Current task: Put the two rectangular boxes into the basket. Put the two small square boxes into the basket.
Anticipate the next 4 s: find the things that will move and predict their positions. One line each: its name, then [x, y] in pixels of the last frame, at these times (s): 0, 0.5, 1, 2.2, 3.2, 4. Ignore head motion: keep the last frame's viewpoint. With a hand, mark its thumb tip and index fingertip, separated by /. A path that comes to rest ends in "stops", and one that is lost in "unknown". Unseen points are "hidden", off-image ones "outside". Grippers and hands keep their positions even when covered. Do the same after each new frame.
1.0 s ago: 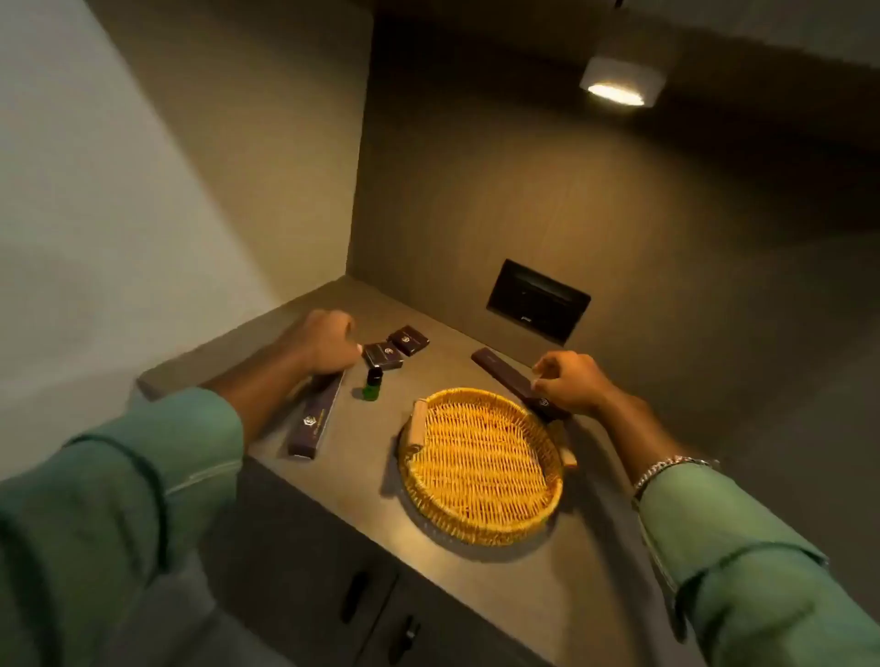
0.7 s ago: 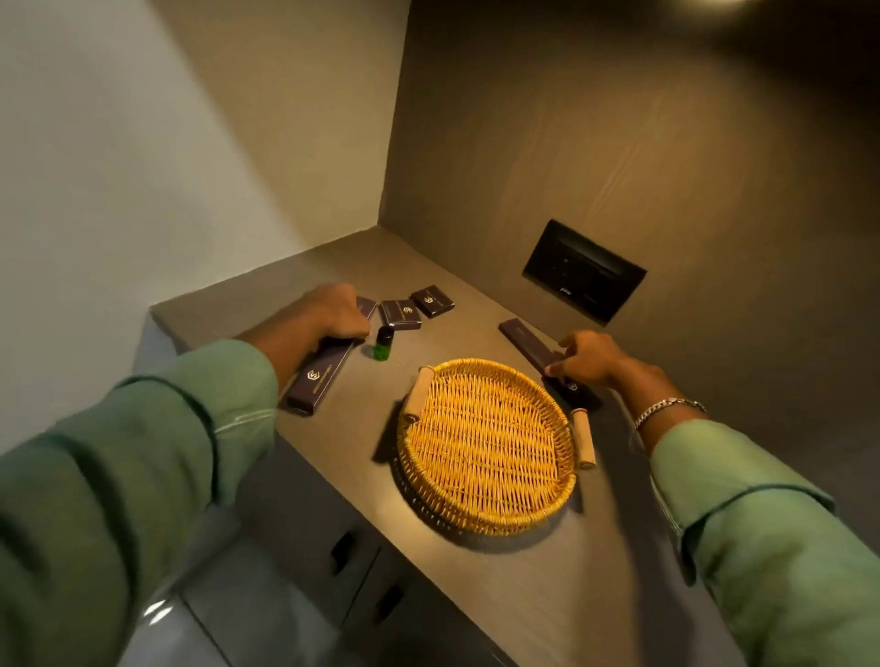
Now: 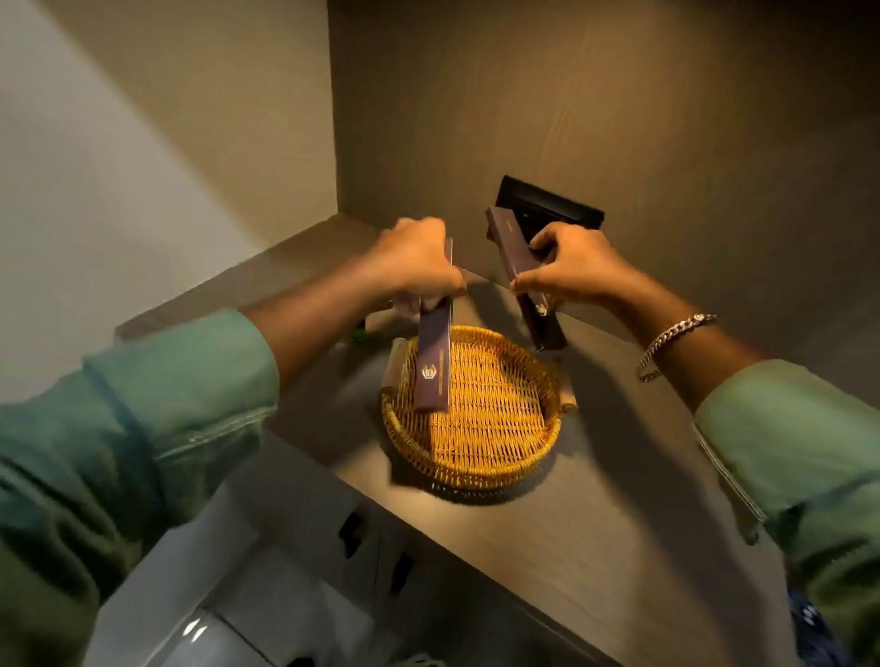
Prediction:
long brown rectangular box: [436, 334] [425, 379] stops
long brown rectangular box: [525, 278] [510, 385] [496, 370] [502, 378] stops
small square brown box: [363, 292] [363, 292] [363, 292] [356, 244] [479, 310] [470, 385]
small square brown box: [398, 275] [398, 275] [398, 275] [399, 270] [492, 411] [467, 451]
left hand: [462, 288]/[447, 261] [443, 342]/[428, 323] [446, 336]/[431, 315] [365, 274]/[358, 238] [467, 330]/[503, 298] [441, 384]/[498, 377]
right hand: [508, 286]/[526, 245] [490, 386]/[512, 367] [484, 379]/[502, 356] [396, 282]/[405, 262] [500, 431]/[478, 387] [483, 463]/[487, 461]

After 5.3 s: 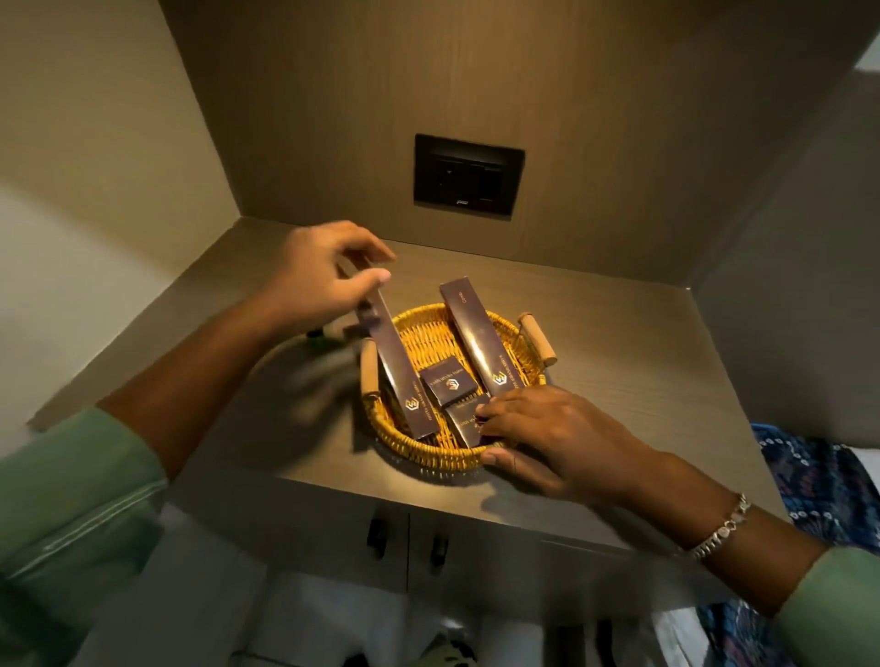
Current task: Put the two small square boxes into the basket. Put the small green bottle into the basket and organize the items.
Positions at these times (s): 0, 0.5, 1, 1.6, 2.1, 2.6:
small green bottle with black cap: [315, 333] [310, 321] [421, 283] [441, 343] stops
left hand: [388, 273]/[393, 259] [327, 335]/[330, 313] [426, 296]/[434, 269] [435, 347]/[459, 339] [411, 316]/[410, 300] [376, 369]/[372, 372]
right hand: [488, 450]/[481, 430] [499, 366]/[485, 346] [528, 339]/[521, 328] [531, 344]/[523, 336] [537, 340]/[527, 331] [532, 339]/[531, 325]

